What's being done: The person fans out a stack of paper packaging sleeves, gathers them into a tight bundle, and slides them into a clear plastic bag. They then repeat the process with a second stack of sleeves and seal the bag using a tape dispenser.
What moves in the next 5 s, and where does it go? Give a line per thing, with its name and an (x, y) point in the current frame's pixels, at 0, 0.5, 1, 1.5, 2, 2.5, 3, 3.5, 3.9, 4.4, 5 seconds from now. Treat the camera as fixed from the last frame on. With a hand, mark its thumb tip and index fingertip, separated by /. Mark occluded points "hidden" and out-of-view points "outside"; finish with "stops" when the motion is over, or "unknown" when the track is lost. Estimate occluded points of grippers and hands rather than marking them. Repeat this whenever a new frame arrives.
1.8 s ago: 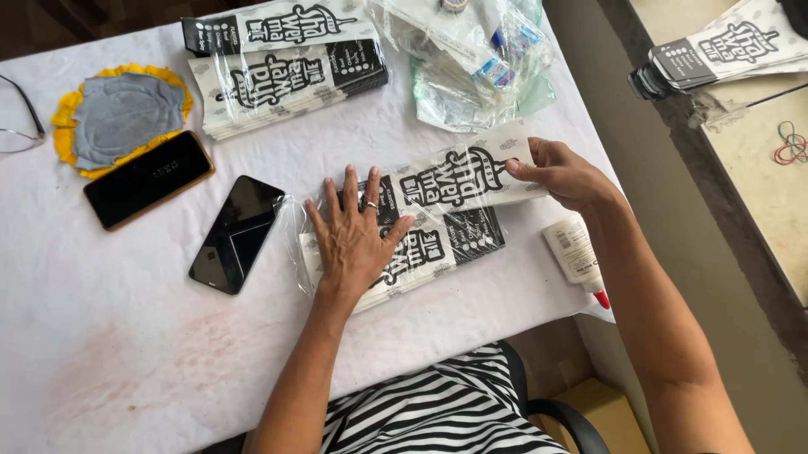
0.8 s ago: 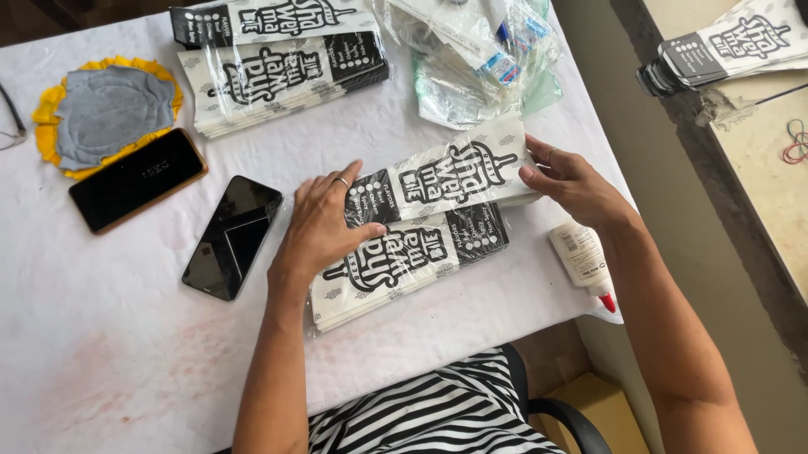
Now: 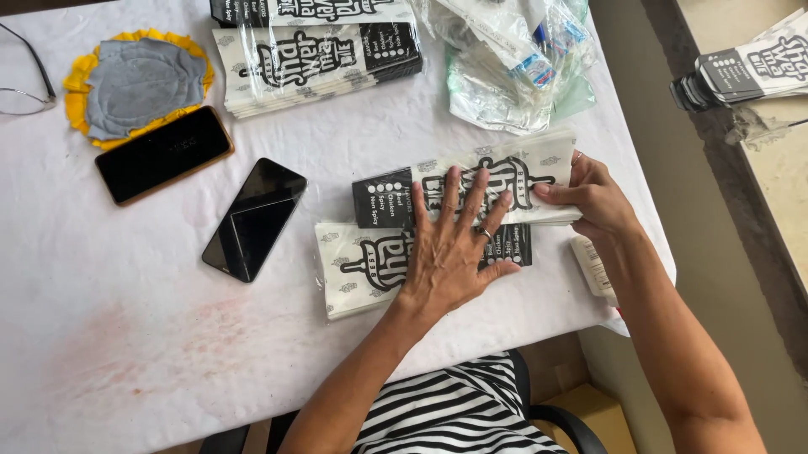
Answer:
clear plastic bag of printed paper sleeves: (442, 224) (431, 221) (428, 219) (427, 215) (424, 216) (418, 220) (429, 216) (425, 222) (494, 178) (471, 191) (463, 203)
left hand: (525, 269)/(512, 189) (534, 272)/(524, 191) (457, 238)/(457, 175) (365, 228)/(356, 164) (408, 192)/(391, 141) (407, 203)/(392, 155) (413, 198)/(392, 127) (452, 217)/(440, 148) (468, 209)/(444, 119) (441, 224)/(416, 159) (437, 224)/(386, 121)
right hand: (529, 187)/(536, 166) (511, 182)/(516, 159) (499, 181)/(500, 158) (520, 219)/(528, 136) (442, 217)/(438, 153) (420, 227)/(422, 168) (521, 203)/(548, 173) (482, 254)/(517, 252) (571, 231)/(634, 129) (404, 316)/(447, 119) (501, 275)/(567, 65)

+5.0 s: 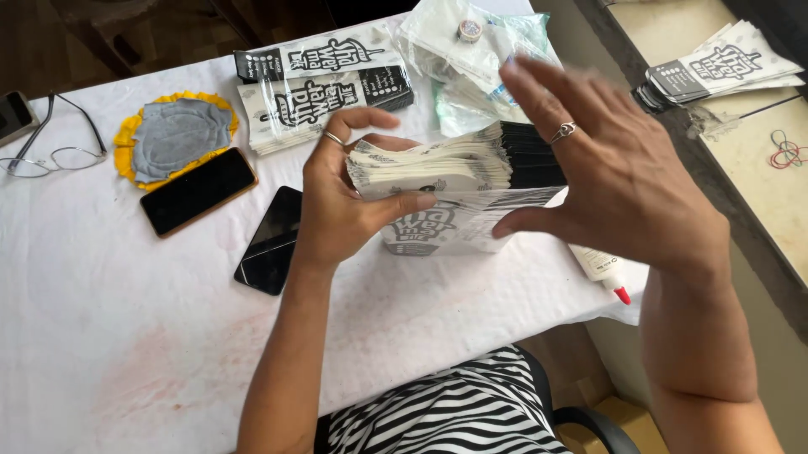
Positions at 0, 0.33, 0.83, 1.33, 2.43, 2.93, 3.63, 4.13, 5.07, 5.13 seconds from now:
clear plastic bag of printed paper sleeves: (454, 183) (471, 184) (466, 178) (445, 165) (444, 234) (442, 232) (444, 236) (448, 244) (478, 191) (482, 189)
left hand: (436, 202)/(390, 127) (517, 247)/(513, 71) (496, 188)/(489, 141) (352, 134)/(317, 111) (389, 206)/(382, 176) (404, 223)/(397, 184) (370, 214)/(332, 202) (397, 226)/(360, 222) (514, 217)/(560, 101) (507, 222)/(533, 107)
right hand: (491, 236)/(508, 68) (500, 217)/(513, 127) (540, 201)/(564, 115) (517, 224)/(526, 190) (502, 235)/(519, 218) (479, 234)/(486, 189) (494, 222)/(504, 162) (452, 234)/(455, 188) (545, 234)/(601, 115) (541, 215)/(594, 114)

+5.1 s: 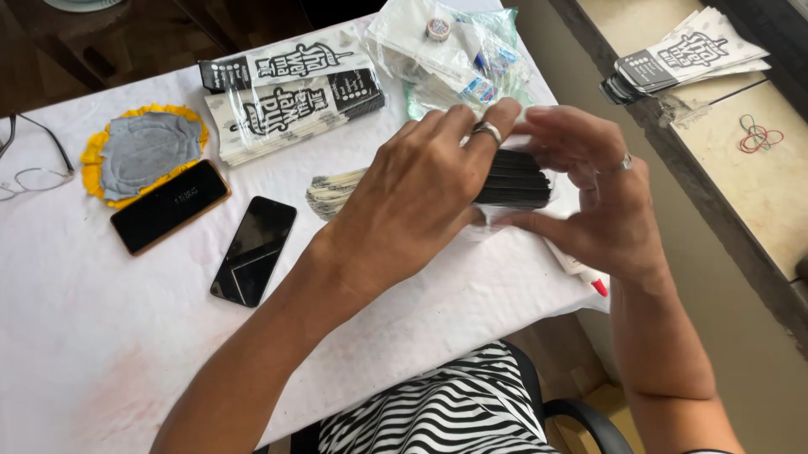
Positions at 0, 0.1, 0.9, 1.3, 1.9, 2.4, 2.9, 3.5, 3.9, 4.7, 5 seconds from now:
clear plastic bag of printed paper sleeves: (436, 195) (440, 192) (444, 184) (415, 139) (416, 210) (415, 215) (419, 224) (419, 221) (422, 224) (417, 211) (414, 217)
left hand: (477, 218)/(508, 102) (471, 224)/(484, 109) (474, 165)/(448, 155) (331, 111)/(302, 95) (349, 201)/(345, 218) (356, 199)/(350, 219) (376, 217)/(354, 217) (347, 194)/(352, 212) (351, 199)/(353, 213) (338, 201)/(328, 201) (327, 205)/(323, 210)
right hand: (503, 235)/(546, 115) (499, 216)/(541, 114) (498, 230)/(543, 89) (515, 189)/(484, 172) (485, 195)/(501, 180) (413, 246)/(421, 213) (469, 215)/(492, 194) (389, 241)/(390, 216) (387, 259)/(391, 236) (485, 220)/(506, 191) (491, 219)/(501, 206)

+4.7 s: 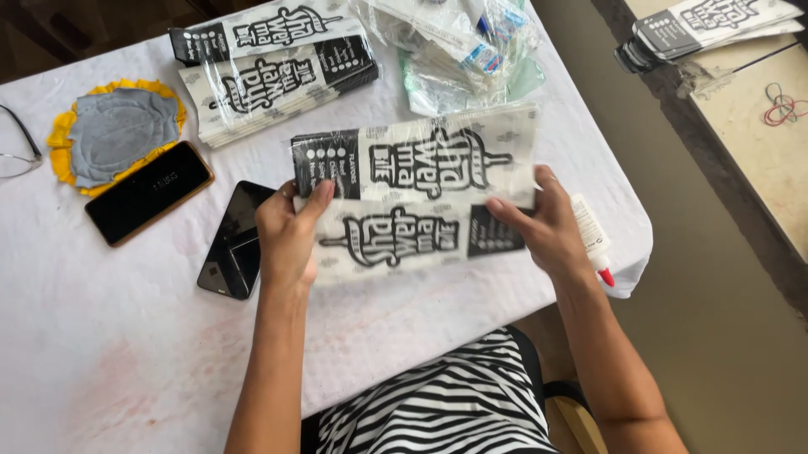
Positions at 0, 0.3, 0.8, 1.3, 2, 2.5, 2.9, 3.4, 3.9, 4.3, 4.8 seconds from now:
clear plastic bag of printed paper sleeves: (417, 195) (413, 202) (401, 161) (394, 152) (390, 142) (382, 148) (382, 152) (390, 155) (336, 113) (382, 134) (393, 177)
left hand: (330, 186)/(320, 185) (318, 190)/(314, 195) (351, 126)/(327, 116) (433, 182)/(409, 97) (399, 146)/(375, 72) (401, 155)/(378, 87) (423, 162)/(391, 104) (431, 151)/(404, 97) (350, 89)/(299, 17) (264, 86)/(232, 84) (288, 140)/(282, 151)
right hand: (490, 204)/(513, 172) (496, 203)/(507, 189) (471, 215)/(469, 199) (526, 204)/(556, 107) (453, 142)/outside (456, 139)/(455, 100) (485, 137)/(481, 103) (453, 158)/(510, 3) (469, 217)/(496, 101) (471, 165)/(480, 134) (482, 157)/(484, 153)

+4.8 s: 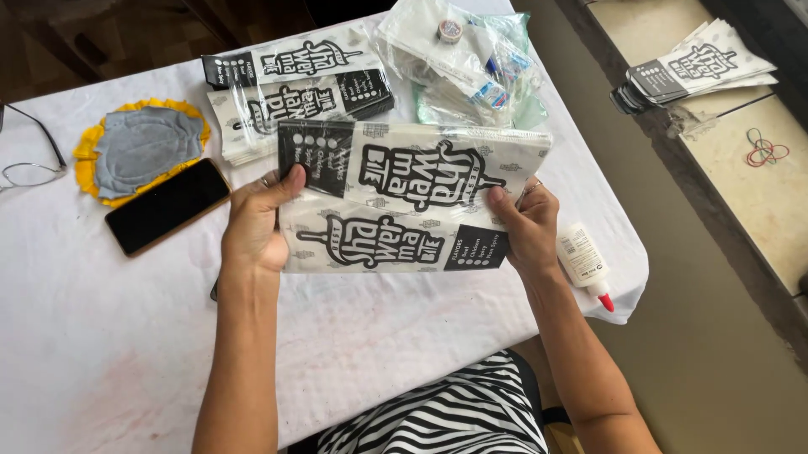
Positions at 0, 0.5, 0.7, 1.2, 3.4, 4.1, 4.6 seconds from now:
clear plastic bag of printed paper sleeves: (407, 199) (403, 209) (385, 168) (408, 196) (432, 251) (457, 171) (419, 196)
left hand: (311, 162)/(303, 171) (330, 169)/(316, 184) (393, 131)/(350, 115) (444, 211)/(428, 159) (421, 449)/(408, 386) (495, 170)/(444, 125) (413, 182)/(379, 137)
right hand: (490, 184)/(492, 180) (455, 222)/(476, 195) (486, 229)/(480, 195) (500, 235)/(489, 168) (496, 130)/(475, 113) (427, 99)/(446, 93) (402, 141)/(394, 145)

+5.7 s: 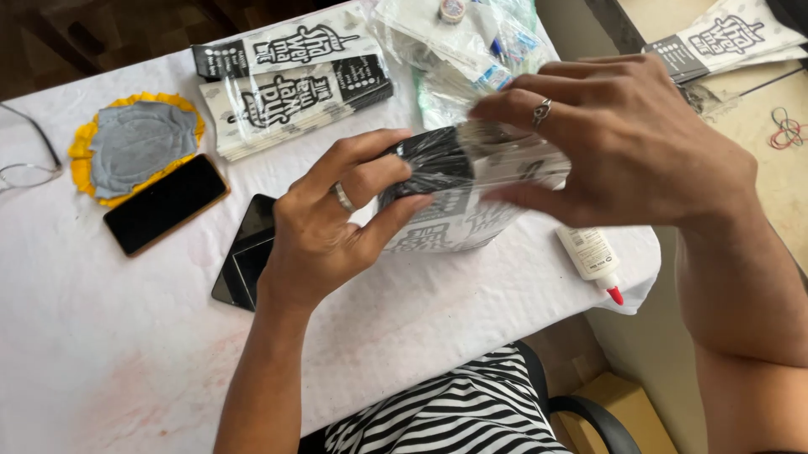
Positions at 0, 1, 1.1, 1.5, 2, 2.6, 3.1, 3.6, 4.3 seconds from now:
clear plastic bag of printed paper sleeves: (467, 183) (416, 207) (412, 209) (404, 199) (405, 196) (406, 214) (400, 217) (401, 215) (481, 141)
left hand: (424, 195)/(406, 173) (338, 151)/(325, 155) (337, 154)/(325, 158) (337, 157)/(326, 160) (337, 157)/(325, 159) (327, 174)/(316, 172) (326, 196)/(316, 192) (329, 178)/(318, 174) (423, 185)/(408, 162)
right hand: (481, 216)/(464, 105) (474, 252)/(487, 191) (463, 241)/(462, 188) (431, 287)/(422, 204) (429, 287)/(423, 199) outside unknown

